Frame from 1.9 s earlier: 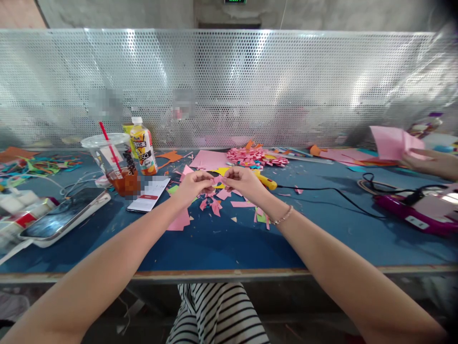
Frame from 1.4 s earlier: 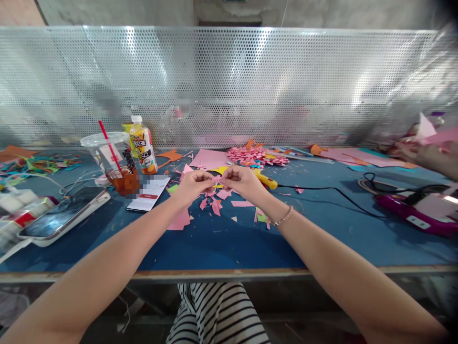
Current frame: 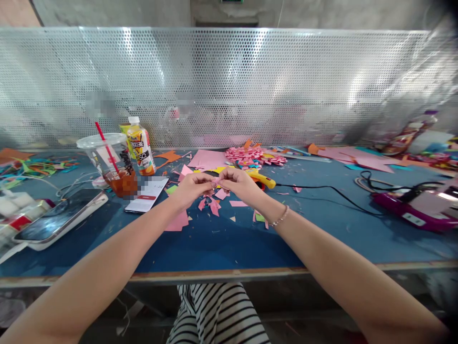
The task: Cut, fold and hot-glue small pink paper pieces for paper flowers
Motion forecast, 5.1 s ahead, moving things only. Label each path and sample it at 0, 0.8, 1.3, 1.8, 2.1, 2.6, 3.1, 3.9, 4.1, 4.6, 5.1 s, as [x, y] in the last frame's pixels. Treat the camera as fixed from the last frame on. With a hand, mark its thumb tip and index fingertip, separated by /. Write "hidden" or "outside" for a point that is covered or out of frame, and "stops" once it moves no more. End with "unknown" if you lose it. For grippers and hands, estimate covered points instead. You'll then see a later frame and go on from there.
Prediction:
small pink paper flower on a thin stem: [216, 182] [216, 182] [217, 180] [218, 180] [217, 180] [215, 178] [212, 180] [211, 181] [208, 179] stops
small pink paper petal: hidden hidden hidden hidden hidden hidden hidden hidden hidden [214, 204] [216, 192]
left hand: [217, 184]/[218, 183] [217, 183]/[216, 182] [217, 181]/[217, 180] [217, 180]/[217, 179] [217, 180]/[217, 179] [214, 180]/[212, 177] [210, 177]/[210, 179] [209, 177]/[208, 180] [206, 176]/[203, 179] [204, 179]/[202, 183] [203, 178]/[201, 180]
right hand: [218, 181]/[220, 183] [218, 181]/[220, 183] [218, 178]/[221, 179] [218, 178]/[224, 174] [218, 179]/[224, 175] [221, 175]/[224, 172] [218, 180]/[219, 173] [226, 173]/[227, 175] [240, 165]/[239, 168] [213, 210]/[218, 207] [221, 195]/[223, 193]

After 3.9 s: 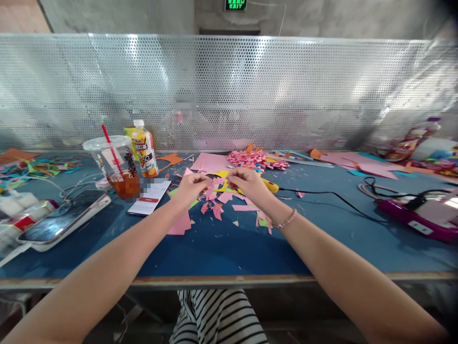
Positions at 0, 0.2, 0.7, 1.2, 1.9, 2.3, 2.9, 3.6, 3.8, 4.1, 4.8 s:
small pink paper petal: hidden hidden [217, 207] [219, 196] [221, 186] [225, 188] [224, 195] hidden hidden hidden hidden
yellow hot glue gun: [265, 183] [265, 183] [265, 183] [265, 183] [265, 183] [265, 183] [265, 183] [251, 178] [251, 180] [250, 179] [246, 162]
left hand: [212, 181]/[211, 184] [209, 179]/[206, 183] [206, 183]/[204, 186] [206, 182]/[204, 184] [207, 182]/[205, 184] [207, 182]/[205, 185] [209, 192]/[209, 193] [209, 200]/[206, 203] [210, 194]/[208, 196] [208, 189]/[207, 192] [208, 187]/[205, 192]
right hand: [229, 177]/[230, 179] [243, 169]/[242, 172] [215, 214]/[221, 211] [224, 199]/[226, 197] [225, 188]/[222, 191] [227, 186]/[224, 182] [224, 195]/[224, 193] [255, 181]/[258, 182] [261, 188]/[259, 187] [256, 186]/[255, 190] [248, 174]/[252, 160]

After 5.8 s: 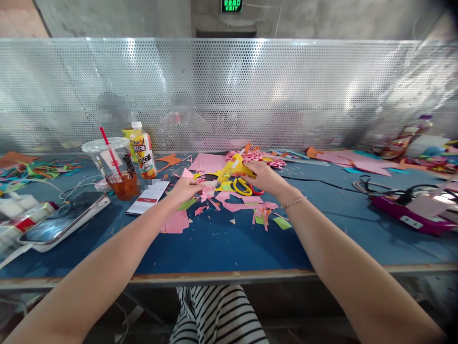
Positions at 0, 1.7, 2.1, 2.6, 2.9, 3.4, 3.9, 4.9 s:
small pink paper petal: hidden hidden [227, 201] [224, 181] [221, 181] stops
yellow hot glue gun: [235, 167] [245, 175] [258, 180] stops
right hand: [241, 176]/[239, 164] [248, 180]/[249, 181] [230, 210]/[234, 207] [223, 185]/[228, 181] [220, 183]/[227, 186] [220, 188]/[225, 185] [222, 188]/[222, 181] [224, 184]/[226, 185]

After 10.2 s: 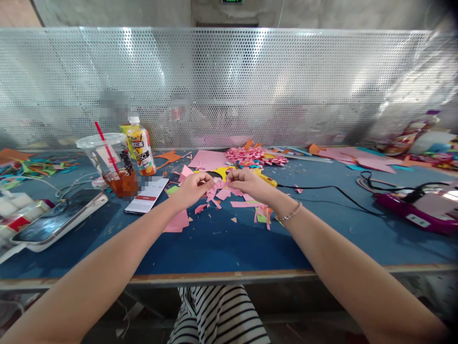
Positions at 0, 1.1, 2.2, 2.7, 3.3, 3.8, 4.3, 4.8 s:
right hand: [227, 184]/[230, 186] [226, 183]/[230, 184] [225, 181]/[229, 184] [226, 181]/[229, 184] [231, 170]/[234, 179] [229, 175]/[229, 179] [226, 176]/[228, 183] [225, 179]/[229, 183]

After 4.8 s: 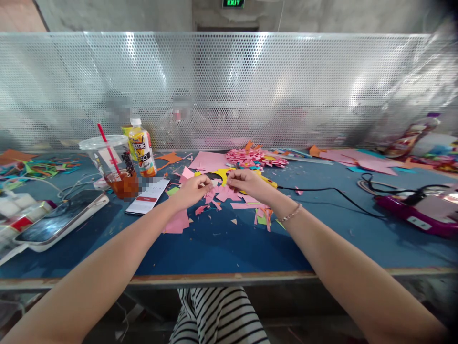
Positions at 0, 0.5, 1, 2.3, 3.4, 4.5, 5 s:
left hand: [212, 186]/[211, 189] [205, 178]/[202, 184] [209, 183]/[207, 187] [209, 179]/[206, 184] [216, 183]/[215, 188] [205, 178]/[201, 183] [206, 181]/[203, 183]
right hand: [225, 180]/[230, 185] [236, 180]/[239, 185] [241, 161]/[244, 165] [227, 175]/[227, 172] [220, 183]/[222, 184] unknown

